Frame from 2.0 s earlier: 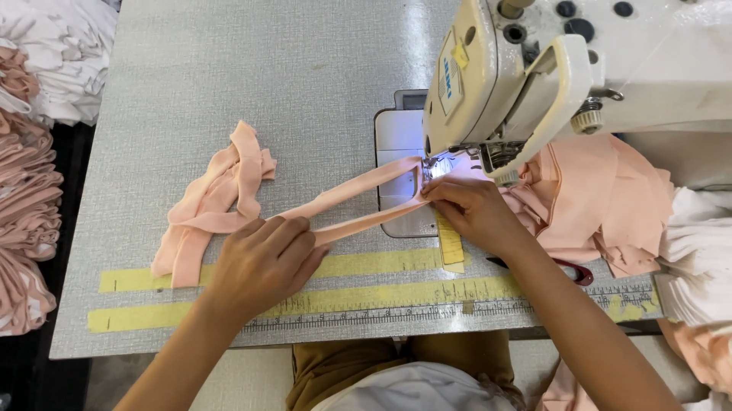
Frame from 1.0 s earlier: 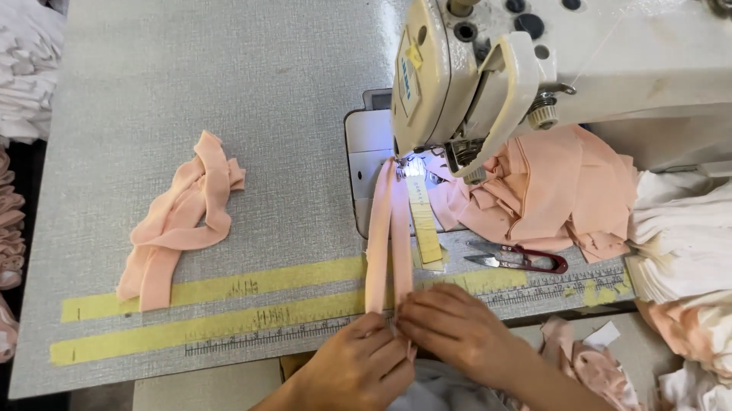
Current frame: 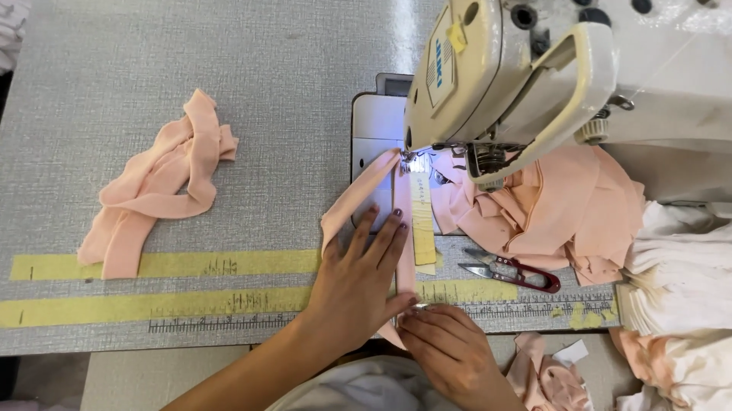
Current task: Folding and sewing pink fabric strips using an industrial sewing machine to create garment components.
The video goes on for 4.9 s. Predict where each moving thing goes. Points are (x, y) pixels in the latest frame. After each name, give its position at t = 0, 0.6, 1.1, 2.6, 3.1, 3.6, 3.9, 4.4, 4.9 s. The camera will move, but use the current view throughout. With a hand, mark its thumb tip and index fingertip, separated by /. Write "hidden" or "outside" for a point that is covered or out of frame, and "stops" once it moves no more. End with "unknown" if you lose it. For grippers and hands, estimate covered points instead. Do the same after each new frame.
pink fabric loop band: (389, 234) (390, 229) (374, 192) (340, 213) (379, 259) (383, 238) (386, 232) (381, 210) (362, 190)
left hand: (415, 295)/(403, 226) (416, 286)/(400, 214) (411, 234)/(394, 167) (306, 268)/(305, 264) (394, 361)/(376, 372) (406, 296)/(400, 229) (412, 292)/(398, 221) (412, 260)/(395, 193) (397, 230)/(368, 172)
right hand: (403, 343)/(398, 335) (399, 329)/(399, 324) (400, 278)/(397, 273) (407, 206)/(394, 198) (388, 331)/(382, 319) (395, 346)/(393, 336) (395, 340)/(393, 331) (401, 309)/(392, 298) (403, 265)/(391, 253)

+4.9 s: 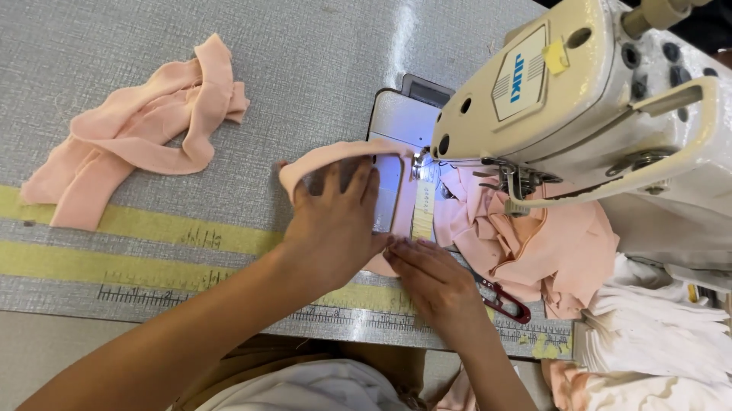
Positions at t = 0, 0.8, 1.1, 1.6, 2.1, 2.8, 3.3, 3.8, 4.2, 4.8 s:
pink fabric loop band: (366, 188) (336, 218) (337, 220) (324, 208) (382, 264) (381, 222) (372, 202) (351, 166) (329, 176) (337, 195)
left hand: (391, 236)/(373, 172) (313, 263)/(324, 250) (302, 263)/(320, 244) (272, 242)/(283, 244) (369, 380)/(348, 375) (398, 266)/(404, 209) (401, 242)/(401, 183) (388, 206)/(370, 148) (341, 241)/(339, 224) (348, 253)/(346, 254)
right hand: (394, 272)/(385, 259) (404, 216)/(392, 203) (404, 213)/(393, 203) (403, 212)/(392, 199) (390, 289)/(379, 273) (388, 316)/(384, 310) (391, 292)/(385, 283) (400, 247)/(387, 234) (403, 212)/(391, 199) (438, 271)/(434, 249)

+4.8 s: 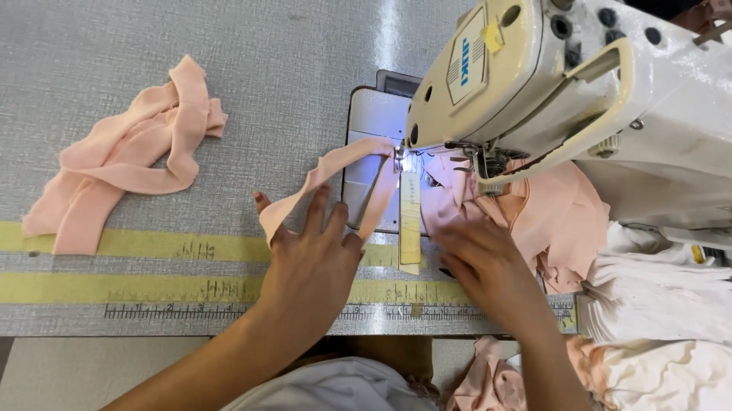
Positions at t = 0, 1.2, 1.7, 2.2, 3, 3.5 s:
pink fabric loop band: (332, 194) (180, 283) (196, 318) (341, 346) (320, 275) (308, 261)
red-handled thread snips: hidden (334, 231) (441, 233) (460, 232) stops
left hand: (349, 249)/(347, 250) (173, 353)/(171, 361) (214, 360)/(227, 368) (242, 336)/(234, 359) (135, 191)/(186, 211) (105, 206)/(114, 203)
right hand: (439, 258)/(432, 237) (326, 239)/(347, 237) (413, 243)/(422, 216) (429, 354)/(395, 296) (564, 277)/(490, 236) (542, 277)/(503, 218)

